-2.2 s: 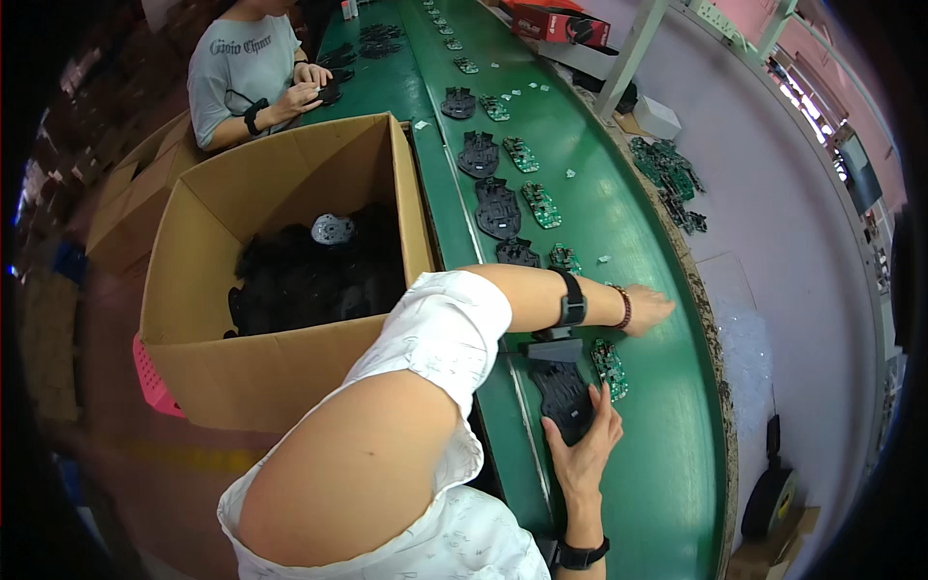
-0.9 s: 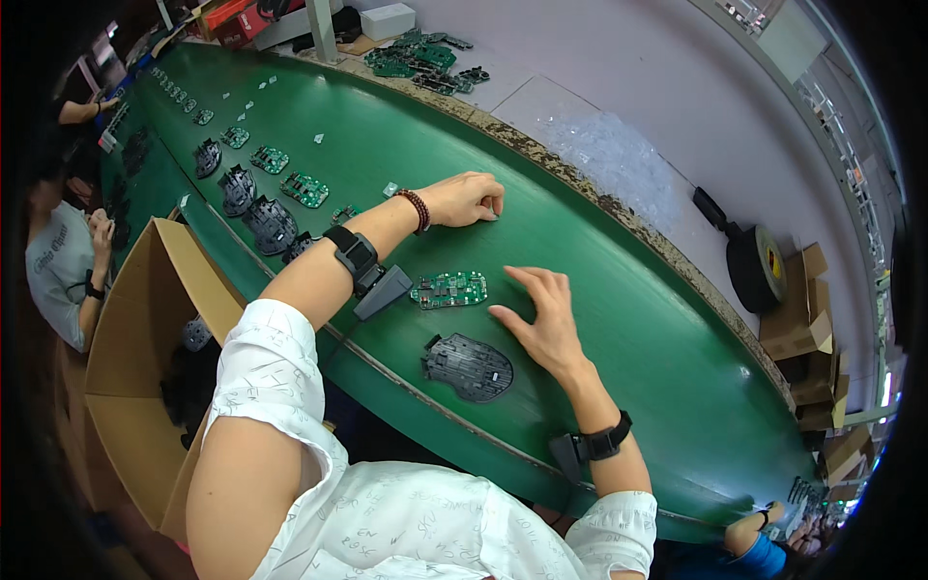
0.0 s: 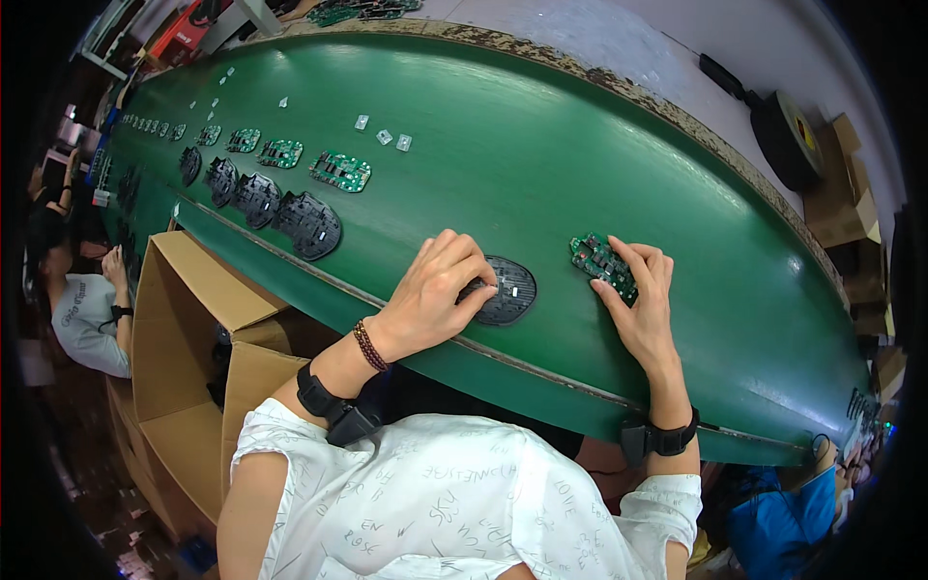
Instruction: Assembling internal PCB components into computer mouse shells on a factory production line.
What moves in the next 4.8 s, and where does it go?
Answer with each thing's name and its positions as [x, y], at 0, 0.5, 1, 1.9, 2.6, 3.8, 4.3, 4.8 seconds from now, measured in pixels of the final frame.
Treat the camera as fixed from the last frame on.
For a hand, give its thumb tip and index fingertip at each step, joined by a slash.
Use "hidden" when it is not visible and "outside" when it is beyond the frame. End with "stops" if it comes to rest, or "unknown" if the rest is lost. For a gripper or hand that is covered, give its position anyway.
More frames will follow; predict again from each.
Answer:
black mouse bottom shell: [497, 290] [497, 290] [497, 290] [509, 292] [521, 300] [516, 290] [504, 294] [503, 292]
green circuit board: [603, 265] [608, 268] [552, 279] [509, 285] [520, 286] [519, 288] [504, 290] [501, 288]
left hand: [486, 290]/[484, 282] [489, 297]/[489, 284] [447, 320]/[448, 237] [470, 318]/[495, 244] [510, 311]/[531, 261] [510, 299]/[502, 282] [501, 299]/[504, 285] [488, 295]/[501, 276]
right hand: [596, 284]/[612, 238] [602, 290]/[623, 241] [561, 312]/[573, 254] [521, 319]/[521, 266] [521, 337]/[541, 259] [522, 300]/[535, 290] [508, 305]/[524, 297] [503, 303]/[520, 294]

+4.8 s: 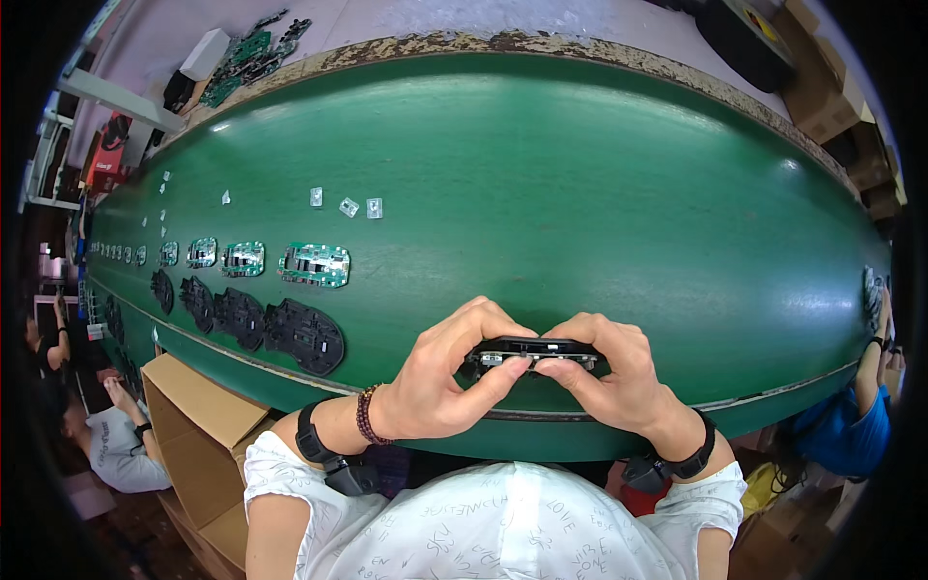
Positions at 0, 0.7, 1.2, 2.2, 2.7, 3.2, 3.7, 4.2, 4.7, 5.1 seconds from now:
black mouse bottom shell: [531, 349] [525, 332] [513, 337] [483, 351] [485, 335] [600, 297] stops
green circuit board: [531, 360] hidden hidden [481, 350] [486, 334] [598, 294] stops
black mouse bottom shell: [304, 336] [304, 336] [304, 336] [304, 336] [304, 336] [304, 336] [304, 336] [350, 349] [408, 351] [407, 353]
left hand: [515, 358]/[524, 335] [491, 327]/[490, 306] [488, 365]/[501, 367] [475, 324]/[475, 273] [464, 297]/[458, 247] [414, 203]/[406, 193] [439, 209]/[436, 200] [301, 284]/[290, 275] [403, 349]/[395, 345] [407, 351]/[400, 345]
right hand: [534, 361]/[550, 344] [541, 333]/[546, 312] [551, 358]/[534, 350] [530, 318]/[522, 296] [545, 292]/[533, 268] [663, 220]/[661, 196] [438, 345]/[419, 311] [372, 374]/[336, 278] [436, 383]/[396, 279] [435, 385]/[394, 281]

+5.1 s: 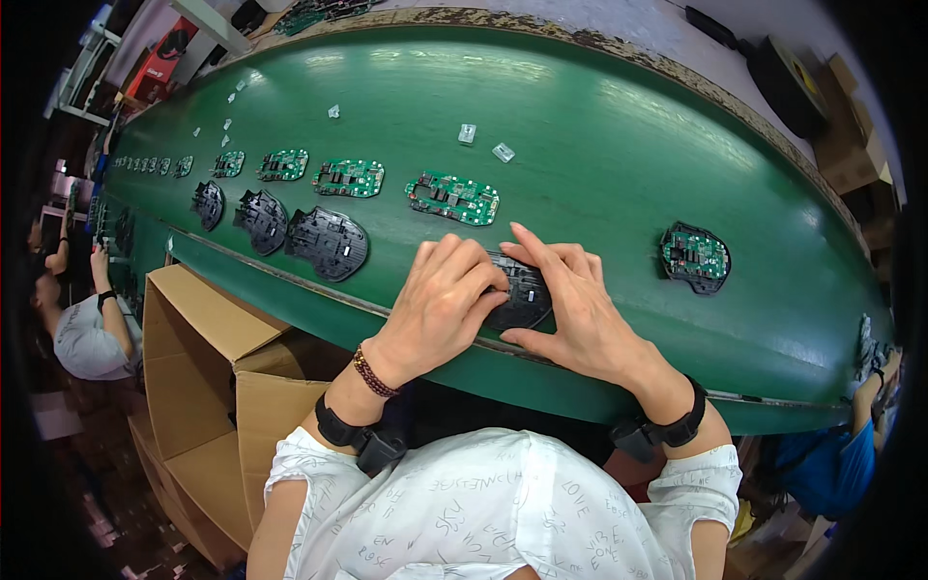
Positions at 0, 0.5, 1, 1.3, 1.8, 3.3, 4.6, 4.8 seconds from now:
black mouse bottom shell: [510, 291] [498, 291] [502, 290] [506, 291] [487, 289] [512, 289] stops
green circuit board: [452, 199] [452, 196] [567, 222] [576, 228] [500, 281] [508, 281] stops
left hand: [496, 296]/[496, 286] [447, 260]/[442, 247] [486, 287]/[501, 264] [487, 289]/[504, 269] [454, 324]/[454, 228] [505, 307]/[512, 259] [510, 309]/[517, 261] [513, 304]/[518, 264]
right hand: [513, 334]/[517, 221] [462, 226]/[471, 161] [564, 246]/[571, 192] [580, 255]/[587, 199] [533, 317]/[526, 248] [524, 332]/[518, 227] [536, 302]/[520, 226] [529, 329]/[523, 230]

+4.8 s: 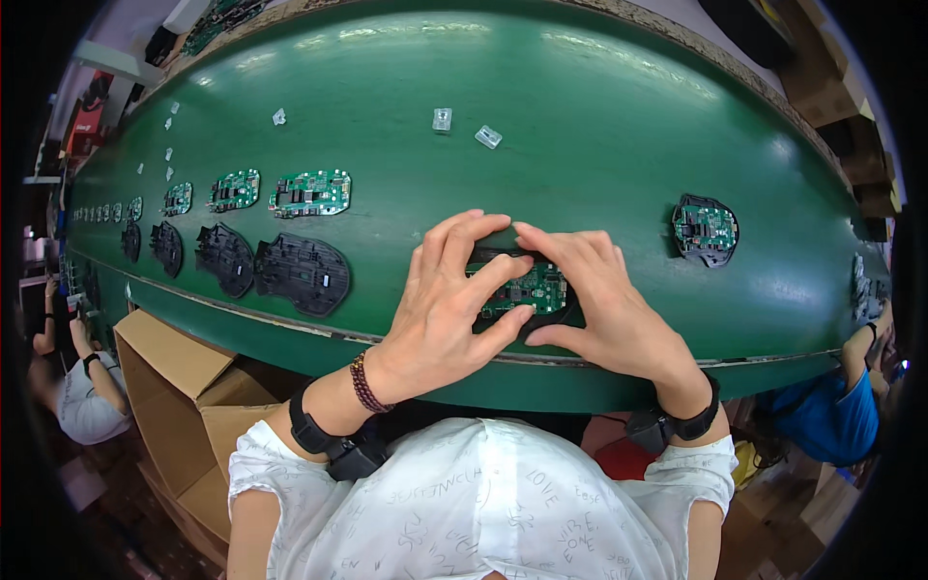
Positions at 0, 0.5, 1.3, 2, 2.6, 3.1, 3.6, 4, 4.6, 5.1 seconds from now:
black mouse bottom shell: [519, 291] [511, 299] [526, 279] [501, 260] [581, 252] [597, 240] [602, 253] stops
green circuit board: [519, 287] [514, 300] [525, 287] [503, 258] [578, 246] [591, 238] [601, 249] stops
black mouse bottom shell: [303, 273] [303, 273] [303, 273] [303, 273] [303, 273] [303, 273] [303, 273] [319, 275] [390, 277] [397, 275]
left hand: [518, 309]/[519, 264] [499, 293]/[487, 250] [514, 281]/[510, 264] [483, 234]/[480, 217] [471, 153]/[485, 119] [321, 97]/[319, 87] [304, 85]/[292, 85] [317, 73]/[311, 76] [377, 278]/[371, 273] [383, 280]/[377, 271]
right hand: [539, 332]/[521, 228] [526, 335]/[521, 229] [534, 289]/[548, 271] [559, 234]/[541, 213] [614, 207]/[607, 194] [629, 200]/[627, 189] [406, 277]/[401, 218] [369, 305]/[344, 205] [414, 312]/[393, 201] [412, 315]/[392, 201]

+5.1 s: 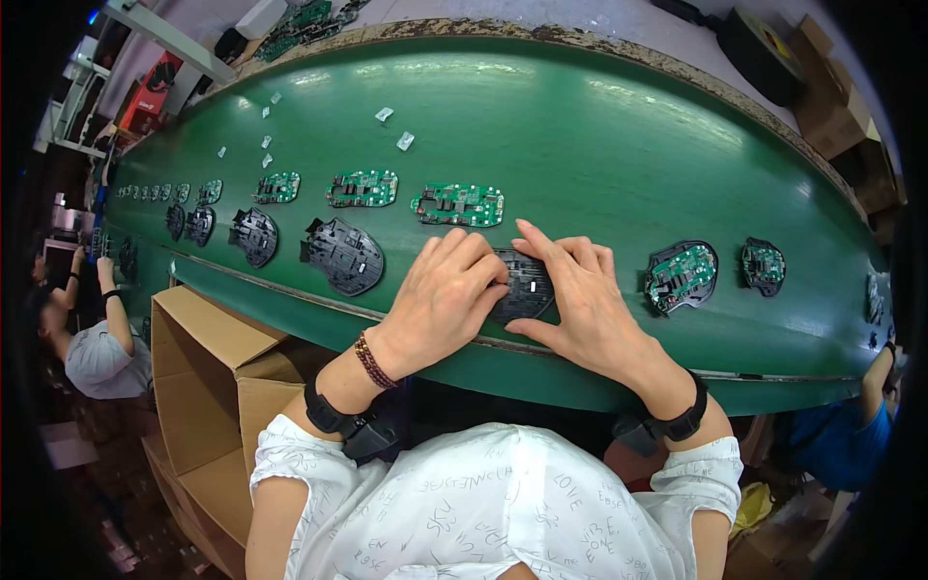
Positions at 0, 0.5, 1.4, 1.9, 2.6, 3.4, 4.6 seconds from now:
black mouse bottom shell: [516, 284] [513, 287] [492, 289] [490, 282] [498, 282] [506, 277] [493, 283]
green circuit board: [457, 204] [457, 204] [481, 271] [482, 275] [485, 273] [498, 270] [487, 286]
left hand: [495, 290]/[494, 280] [497, 263]/[494, 255] [465, 324]/[461, 230] [463, 321]/[464, 233] [468, 322]/[476, 242] [501, 302]/[506, 252] [488, 280]/[482, 260]
right hand: [517, 324]/[524, 218] [530, 213]/[517, 172] [531, 299]/[518, 239] [522, 308]/[510, 252] [521, 317]/[504, 240] [523, 314]/[513, 226] [513, 322]/[510, 225]

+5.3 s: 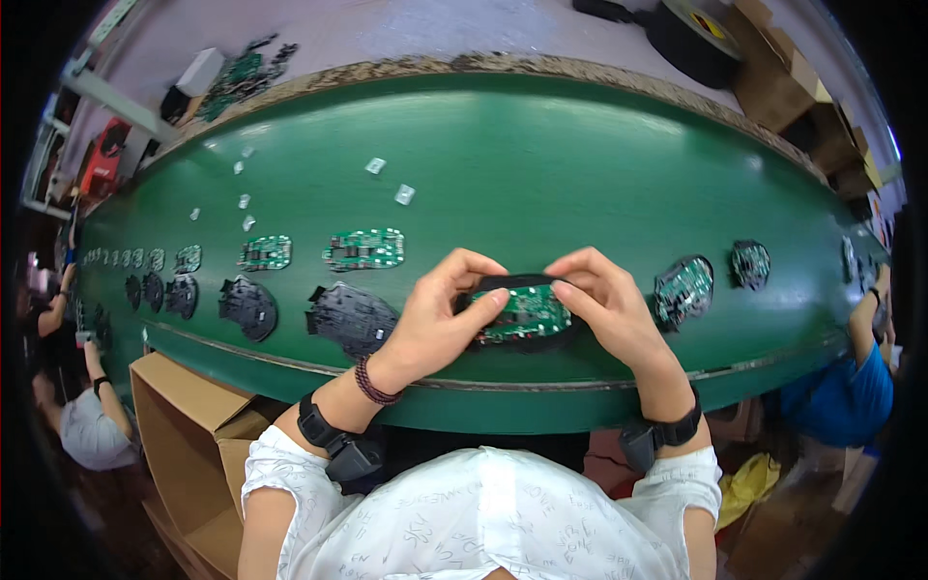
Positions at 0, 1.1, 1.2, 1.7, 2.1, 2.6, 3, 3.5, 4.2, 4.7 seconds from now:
black mouse bottom shell: [519, 312] [549, 300] stops
green circuit board: [522, 313] [549, 296] stops
black mouse bottom shell: [351, 318] [376, 322] [376, 321] [411, 326] [426, 326] [426, 328] [426, 327] [417, 324] [405, 326] [419, 327]
green circuit board: [364, 249] [364, 249] [364, 249] [364, 249] [364, 249] [364, 249] [364, 249] [377, 247] [377, 327] [392, 324]
small clear plastic lens: [405, 194] [435, 202] [436, 203] [438, 224] [429, 260] [419, 298] [412, 327] [412, 327] hidden hidden
left hand: [505, 299]/[501, 277] [434, 194]/[424, 189] [435, 196]/[427, 192] [434, 226]/[425, 220] [412, 330]/[408, 323] unknown
right hand: [554, 282]/[546, 272] [392, 357]/[388, 271] [394, 356]/[388, 268] [448, 359]/[430, 259] [445, 362]/[425, 261] [446, 362]/[424, 258] [451, 299]/[427, 223] [418, 266]/[414, 218] [454, 350]/[426, 297] [458, 355]/[429, 300]

